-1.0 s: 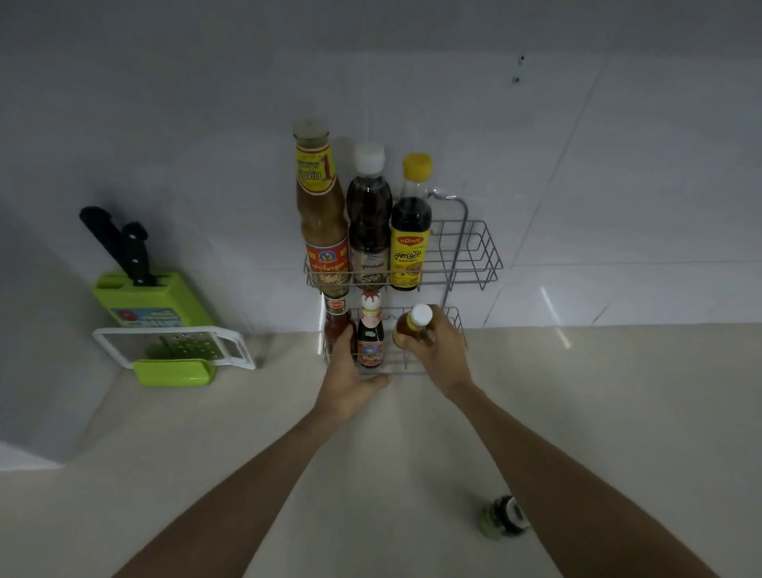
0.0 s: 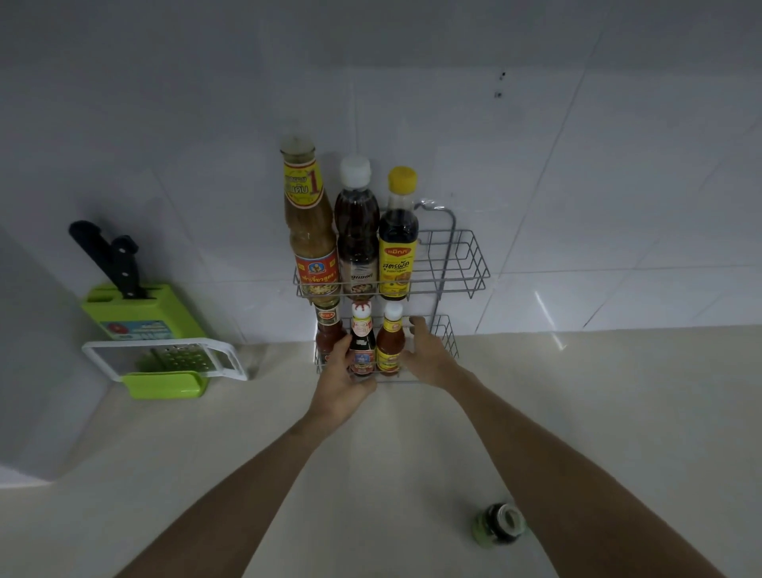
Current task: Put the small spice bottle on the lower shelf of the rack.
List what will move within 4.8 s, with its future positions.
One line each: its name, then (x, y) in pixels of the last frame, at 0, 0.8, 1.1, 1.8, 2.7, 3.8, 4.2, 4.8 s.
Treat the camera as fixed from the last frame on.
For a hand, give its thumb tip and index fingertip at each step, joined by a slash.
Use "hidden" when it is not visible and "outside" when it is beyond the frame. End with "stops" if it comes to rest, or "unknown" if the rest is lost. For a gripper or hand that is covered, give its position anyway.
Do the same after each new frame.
small dark spice bottle with green label: (498, 524) (504, 529) (476, 505) (434, 553) outside (447, 434) (434, 335) (420, 348)
green bottle cap: hidden (528, 524) (540, 482) (475, 493) (495, 544) (448, 379) (438, 324) (420, 328)
left hand: (375, 384)/(360, 333) (513, 557)/(510, 513) (486, 525)/(476, 492) (450, 561)/(458, 540) outside (441, 504)/(437, 449) (415, 395)/(382, 337) (417, 401)/(384, 346)
right hand: (401, 348)/(411, 318) (526, 532)/(520, 506) (529, 500)/(534, 464) (455, 523)/(472, 491) (463, 546)/(490, 522) (436, 437)/(440, 405) (420, 346)/(435, 328) (413, 358)/(422, 332)

